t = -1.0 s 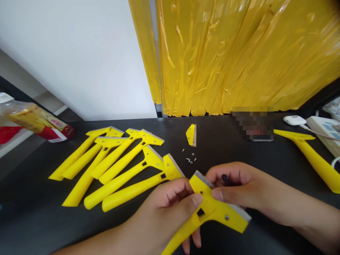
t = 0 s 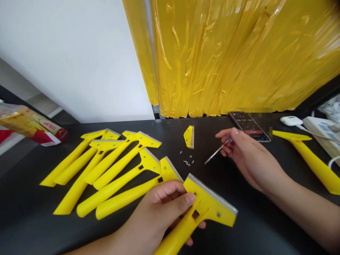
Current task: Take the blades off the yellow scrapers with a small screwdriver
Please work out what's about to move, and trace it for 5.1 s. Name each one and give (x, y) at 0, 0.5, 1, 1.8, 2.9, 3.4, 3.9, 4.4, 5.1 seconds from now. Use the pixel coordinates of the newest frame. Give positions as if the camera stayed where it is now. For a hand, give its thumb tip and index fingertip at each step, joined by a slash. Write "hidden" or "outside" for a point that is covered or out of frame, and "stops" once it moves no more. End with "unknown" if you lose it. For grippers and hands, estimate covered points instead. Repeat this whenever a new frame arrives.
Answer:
yellow scraper with blade: (190, 221) (190, 223) (190, 224) (185, 216) (186, 215) (186, 215) (186, 218) (179, 215) (181, 217)
small screwdriver: (219, 149) (215, 144) (212, 146) (213, 147) (220, 161) (220, 162) (216, 197) (213, 196) (208, 195)
small silver screw: (193, 162) (193, 162) (193, 162) (193, 165) (189, 186) (189, 186) (189, 190) (187, 190) (185, 190)
left hand: (199, 193)/(198, 200) (198, 194)/(197, 202) (200, 194)/(200, 203) (186, 182)/(189, 191) (186, 181)/(192, 190) (187, 180)/(192, 190) (192, 186)/(191, 198) (187, 191)/(182, 197) (186, 186)/(187, 199)
right hand: (229, 129)/(217, 137) (216, 134)/(216, 140) (214, 136)/(214, 142) (216, 136)/(215, 142) (226, 151)/(220, 156) (226, 153)/(221, 158) (226, 210)/(219, 213) unknown

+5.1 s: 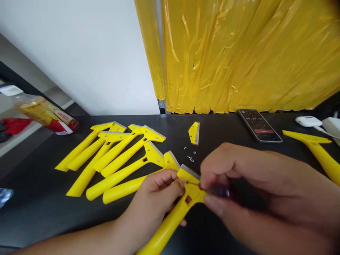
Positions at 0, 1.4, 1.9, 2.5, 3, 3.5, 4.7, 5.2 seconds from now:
yellow scraper with blade: (182, 208) (182, 209) (182, 209) (183, 203) (169, 192) (137, 149) (135, 155) (135, 155)
small screwdriver: (211, 188) (215, 184) (220, 191) (213, 181) (211, 163) (252, 126) outside outside
yellow scraper handle without blade: (319, 152) (319, 152) (319, 152) (319, 152) (319, 152) (319, 152) (319, 152) outside
small silver screw: (188, 182) (187, 183) (187, 183) (189, 175) (177, 154) hidden hidden hidden
left hand: (189, 180)/(189, 192) (191, 180)/(191, 192) (193, 183)/(190, 192) (194, 180)/(193, 182) (182, 167)/(180, 166) (154, 148)/(164, 137) unknown
right hand: (209, 196)/(211, 201) (210, 194)/(213, 204) (211, 200)/(219, 218) (241, 209)/(224, 208) (216, 173)/(228, 188) (260, 128)/(247, 127) outside (324, 158)/(331, 146)

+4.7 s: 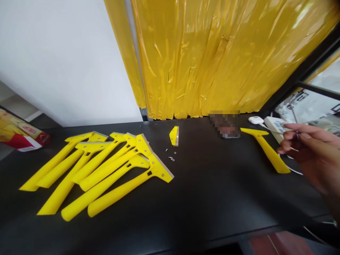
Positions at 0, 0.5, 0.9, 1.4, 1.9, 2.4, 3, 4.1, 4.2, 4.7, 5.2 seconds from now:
small screwdriver: (296, 130) (279, 131) (282, 142) (194, 148) hidden hidden hidden hidden hidden hidden hidden
yellow scraper handle without blade: (267, 147) (267, 146) (268, 136) (164, 165) (173, 199) (186, 212) (190, 215) (182, 215) stops
yellow clamp plate with blade: (174, 136) (174, 136) (174, 136) (174, 136) (174, 136) (174, 136) (174, 136) (184, 142) (189, 146) (193, 147) (193, 148)
right hand: (294, 136)/(286, 129) (264, 146)/(268, 137) (265, 145)/(268, 136) (184, 175)/(180, 152) (194, 145)/(180, 139) (191, 150)/(177, 142) (188, 149)/(174, 143) (191, 151)/(184, 147) (192, 150)/(187, 150) (194, 148)/(195, 154) (193, 148)/(195, 154)

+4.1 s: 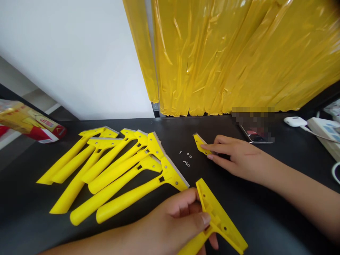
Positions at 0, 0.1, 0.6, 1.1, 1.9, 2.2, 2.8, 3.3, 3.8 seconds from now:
yellow scraper handle without blade: (201, 239) (201, 239) (202, 238) (202, 240) (188, 207) (223, 239) (226, 237) (226, 240) (228, 243)
yellow clamp plate with blade: (202, 145) (208, 150) (213, 152) (213, 152) (214, 151) (213, 152) (209, 150) stops
left hand: (221, 215)/(220, 214) (222, 216)/(221, 214) (223, 216)/(223, 212) (223, 219)/(225, 217) (197, 183)/(205, 194) outside/(232, 239) (227, 254)/(235, 245) outside/(235, 243) outside
right hand: (211, 156)/(201, 150) (212, 156)/(205, 154) (214, 154)/(215, 159) (214, 153)/(215, 159) (216, 154)/(216, 159) (216, 152)/(217, 158) (202, 174)/(187, 164) (203, 172)/(190, 163) (202, 170)/(187, 160)

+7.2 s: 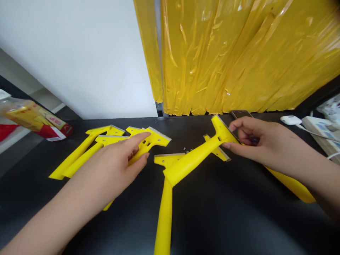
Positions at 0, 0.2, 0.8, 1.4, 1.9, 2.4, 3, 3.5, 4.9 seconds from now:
yellow scraper with blade: (135, 156) (132, 169) (132, 165) stops
small screwdriver: (250, 139) (245, 151) (245, 157) (229, 183) hidden hidden (225, 168) (220, 167) (222, 166)
yellow scraper with blade: (167, 195) (167, 195) (154, 196) (133, 183) stops
yellow scraper with blade: (199, 154) (201, 168) (206, 177) (194, 207) (199, 219) (199, 226) (197, 220) (193, 219) (195, 202)
left hand: (149, 154)/(150, 135) (145, 166)/(149, 150) (164, 188)/(167, 174) (206, 174)/(210, 184) (216, 205)/(216, 198) (220, 205)/(216, 209) (215, 202)/(211, 209) (189, 182)/(196, 196) (202, 174)/(203, 183)
right hand: (224, 145)/(231, 136) (223, 157)/(228, 147) (225, 162)/(227, 150) (213, 192)/(210, 173) (199, 163)/(195, 163) (207, 173)/(204, 175) (203, 184)/(207, 187) (202, 181)/(205, 186) (201, 175)/(214, 183)

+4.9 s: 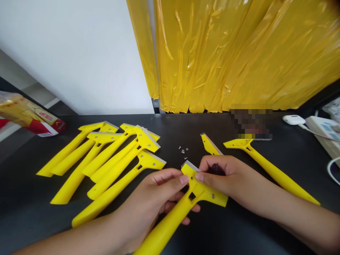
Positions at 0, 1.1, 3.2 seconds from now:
small screwdriver: (216, 168) (206, 165) (232, 177)
yellow scraper with blade: (184, 206) (187, 223) (181, 205)
small silver screw: (185, 158) (184, 158) (186, 176)
left hand: (194, 176)/(195, 186) (201, 191)/(201, 202) (189, 177)/(193, 184)
right hand: (193, 177)/(207, 186) (202, 169)/(198, 169) (243, 174)/(225, 177)

